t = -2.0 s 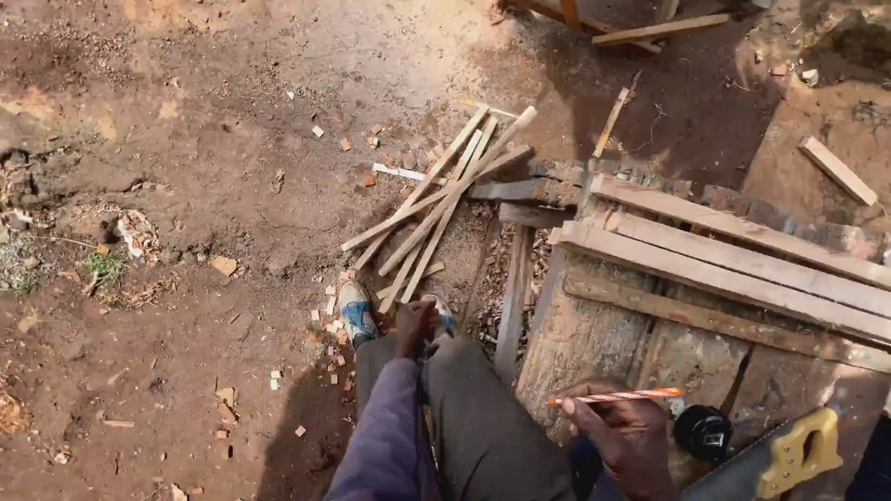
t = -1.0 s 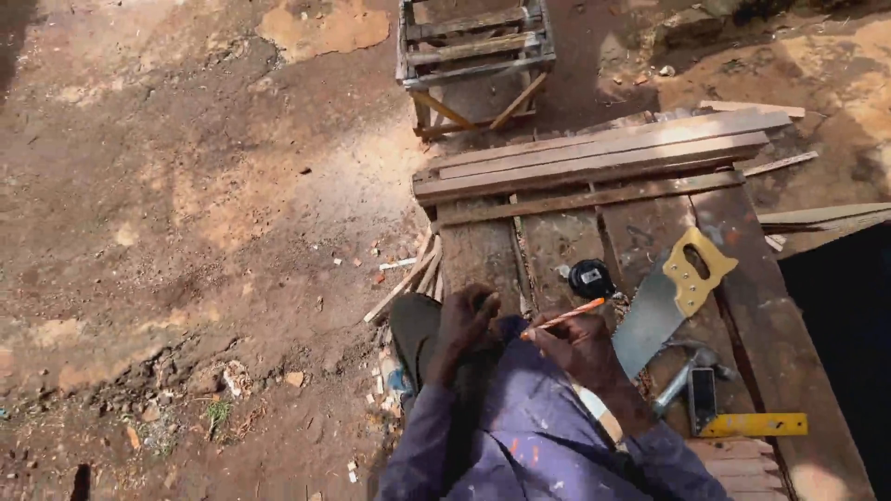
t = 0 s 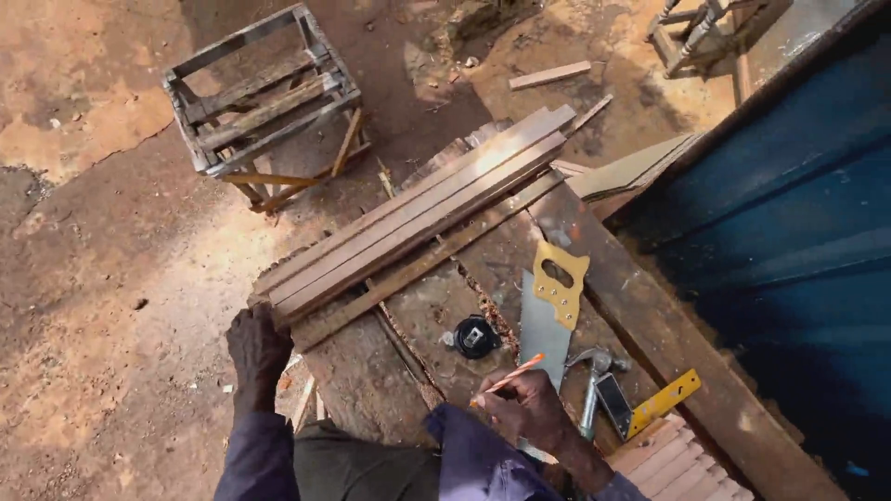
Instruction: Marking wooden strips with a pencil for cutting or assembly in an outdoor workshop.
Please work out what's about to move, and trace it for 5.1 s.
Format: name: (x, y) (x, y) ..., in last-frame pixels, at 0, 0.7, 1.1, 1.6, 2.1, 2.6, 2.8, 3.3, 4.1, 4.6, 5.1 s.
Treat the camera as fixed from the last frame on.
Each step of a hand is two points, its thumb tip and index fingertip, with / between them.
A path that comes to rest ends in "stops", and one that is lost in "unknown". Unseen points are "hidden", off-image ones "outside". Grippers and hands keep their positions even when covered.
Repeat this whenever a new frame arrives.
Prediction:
orange striped pencil: (508, 379) (491, 371) (498, 383) (509, 397) (480, 413) (469, 451) (475, 451) (475, 466) (490, 496) outside outside
long wooden strip: (425, 227) (462, 305) (465, 302) (480, 293) (365, 284) (365, 350) (376, 351) (380, 349) (385, 350) (353, 318) (335, 310)
left hand: (285, 331)/(271, 316) (378, 444)/(359, 400) (389, 435)/(375, 412) (416, 424)/(396, 414) (398, 469)/(402, 468) (394, 429)/(422, 438) (401, 425)/(401, 435) (401, 418)/(409, 432) (401, 418)/(408, 428) (372, 389)/(396, 388) (368, 386)/(390, 386)
right hand: (478, 397)/(484, 408) (464, 390)/(469, 397) (469, 403)/(471, 410) (481, 420)/(482, 417) (455, 444)/(455, 439) (437, 485)/(438, 476) (444, 481)/(446, 472) (445, 485)/(443, 484) outside outside/(456, 497) outside/(434, 495)

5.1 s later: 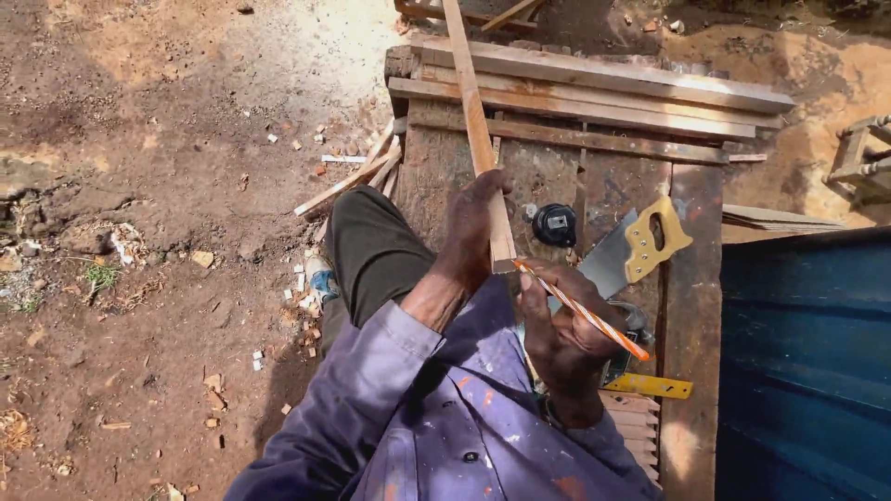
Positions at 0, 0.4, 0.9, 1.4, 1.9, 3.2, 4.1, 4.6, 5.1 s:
orange striped pencil: (581, 309) (572, 321) (582, 283) (528, 278) (533, 260) (635, 89) (672, 133) (689, 139) (668, 145)
long wooden strip: (473, 111) (474, 114) (466, 116) (453, 124) (413, 34) (427, 191) (449, 208) (440, 220) (445, 222)
left hand: (501, 173)/(509, 190) (502, 172)/(508, 189) (488, 193)/(492, 214) (436, 215)/(460, 245) (409, 233)/(422, 268) (416, 239)/(386, 258) (432, 246)/(411, 255) (451, 226)/(437, 241) (452, 227)/(422, 248)
right hand: (526, 277)/(538, 271) (520, 295)/(526, 294) (530, 267)/(540, 264) (484, 278)/(482, 278) (490, 260)/(485, 266) (592, 43)/(592, 40) (639, 91)/(639, 94) (644, 86)/(640, 93) (633, 93)/(631, 91)

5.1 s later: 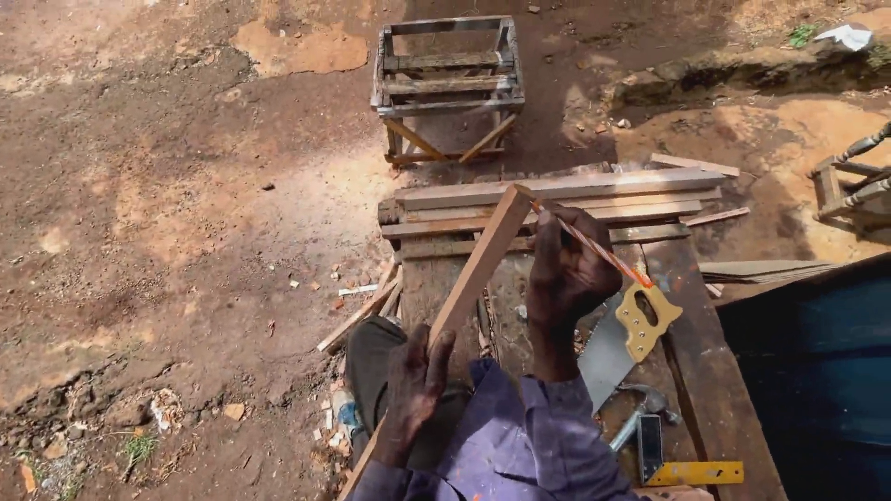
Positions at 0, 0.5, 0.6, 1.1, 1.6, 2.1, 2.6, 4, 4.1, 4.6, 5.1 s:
orange striped pencil: (590, 245) (582, 257) (588, 248) (583, 259) (570, 270) (596, 266) (487, 334) (456, 341) (456, 353) (461, 327) (460, 313)
long wooden strip: (443, 334) (438, 339) (442, 339) (441, 337) (440, 337) (412, 348) (354, 374) (359, 382) (357, 384) (350, 393) (362, 391)
left hand: (449, 337)/(428, 361) (448, 341)/(426, 364) (443, 338)/(437, 360) (447, 339)/(440, 353) (446, 342)/(426, 365) (440, 349)/(416, 351) (398, 331)/(378, 325) (394, 355)/(394, 346) (393, 354)/(393, 346) (428, 376)/(418, 346) (459, 388)/(418, 320)
right hand: (551, 215)/(551, 213) (540, 226)/(539, 228) (546, 219)/(550, 216) (535, 230)/(536, 234) (527, 242)/(524, 245) (542, 245)/(535, 257) (421, 336)/(429, 340) (411, 353)/(415, 348) (409, 362)/(415, 356) (408, 336)/(415, 330) (423, 333)/(425, 333)

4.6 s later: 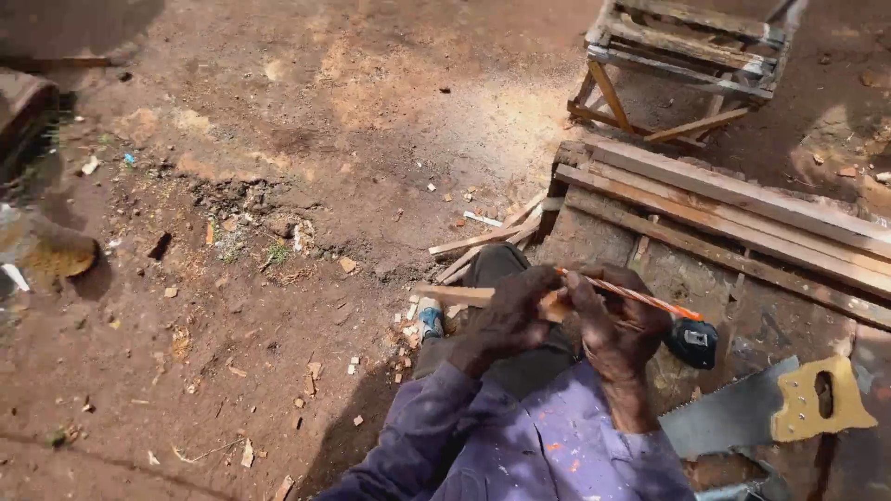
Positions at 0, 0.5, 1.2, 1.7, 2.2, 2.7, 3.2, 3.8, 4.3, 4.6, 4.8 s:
orange striped pencil: (629, 294) (628, 280) (646, 377) (661, 412) (632, 413) (629, 411) (628, 407) (626, 406) (672, 426) (706, 448) (698, 437)
long wooden strip: (480, 298) (487, 302) (513, 242) (598, 264) (591, 278) (590, 283) (589, 285) (589, 288) (597, 274) (612, 244) (614, 238)
left hand: (556, 322)/(562, 291) (579, 347)/(569, 267) (571, 306)/(581, 333) (593, 295)/(603, 310) (591, 299)/(603, 313) (591, 297)/(601, 313) (589, 295)/(600, 311) (591, 295)/(601, 311) (599, 284)/(613, 301) (619, 255)/(632, 276) (621, 251)/(634, 272)
right hand: (570, 275)/(580, 273) (579, 280)/(579, 282) (600, 380)/(596, 374) (614, 397)/(616, 391) (592, 399)/(590, 392) (586, 395)/(585, 389) (585, 391)/(585, 386) (586, 394)/(584, 390) (620, 400)/(622, 391) (643, 405)/(655, 399) (641, 394)/(650, 390)

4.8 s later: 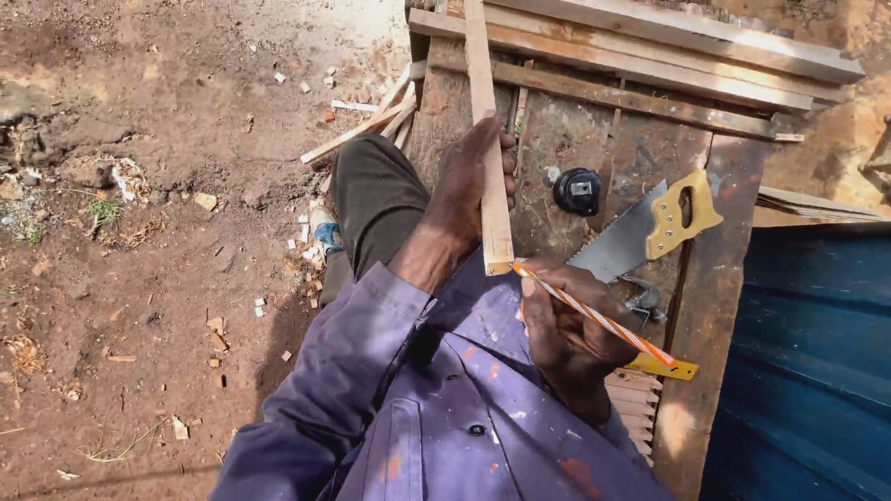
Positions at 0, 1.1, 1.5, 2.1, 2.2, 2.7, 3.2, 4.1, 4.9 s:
orange striped pencil: (593, 315) (561, 307) (555, 170) (422, 109) (459, 137) (448, 101) (521, 122) (495, 158) (468, 163)
long wooden strip: (483, 104) (474, 95) (428, 101) (419, 174) (401, 181) (395, 135) (349, 96) (344, 92) (342, 165)
left hand: (493, 119)/(512, 142) (485, 115)/(503, 142) (410, 228)/(400, 245) unknown
right hand: (535, 285)/(543, 279) (513, 282)/(512, 281) (516, 161)/(508, 166) (437, 115)/(432, 113) (409, 127)/(400, 126) (413, 108)/(378, 98) (414, 67)/(426, 54) (389, 108)/(386, 98) (379, 175)/(388, 182)

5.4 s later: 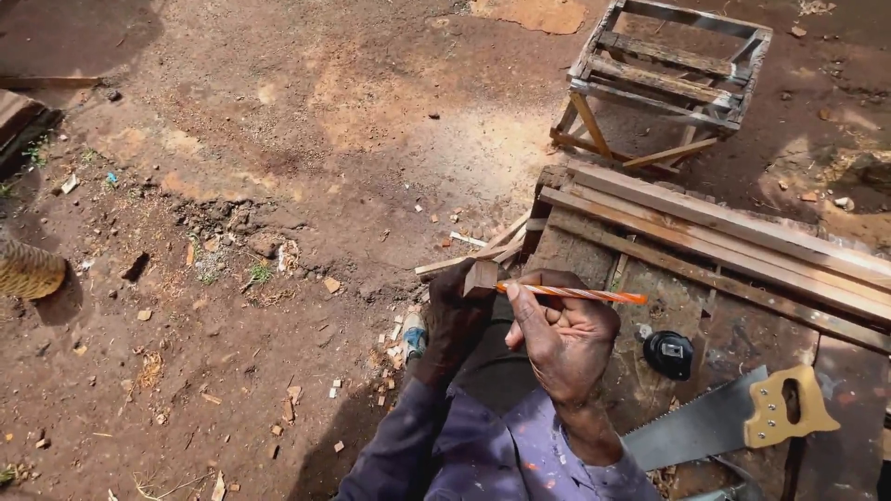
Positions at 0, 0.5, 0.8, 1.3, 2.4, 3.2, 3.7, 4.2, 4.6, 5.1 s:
orange striped pencil: (571, 292) (573, 298) (572, 295) (572, 284) (534, 287) (581, 297) (674, 354) (662, 363) (644, 387) (627, 374)
long wooden strip: (479, 281) (479, 286) (481, 289) (451, 283) (451, 259) (507, 199) stops
long wooden strip: (717, 255) (717, 255) (717, 255) (717, 255) (717, 255) (717, 255) (723, 268) (712, 322) (711, 333) (610, 217)
left hand: (491, 285)/(484, 268) (493, 280)/(492, 262) (485, 287)/(489, 265) (460, 283)/(458, 279) (392, 285)/(405, 299) (521, 227)/(512, 240) (544, 208)/(550, 205) (581, 325)/(566, 297) (572, 330)/(566, 321) (550, 305)/(560, 341)
right hand: (512, 287)/(516, 284) (516, 287)/(519, 284) (516, 284)/(519, 282) (526, 285)/(529, 284) (506, 292)/(500, 300) (550, 296)/(545, 305) (637, 342)/(627, 343) (625, 350)/(612, 361) (606, 376)/(598, 383) (584, 373)/(584, 369)

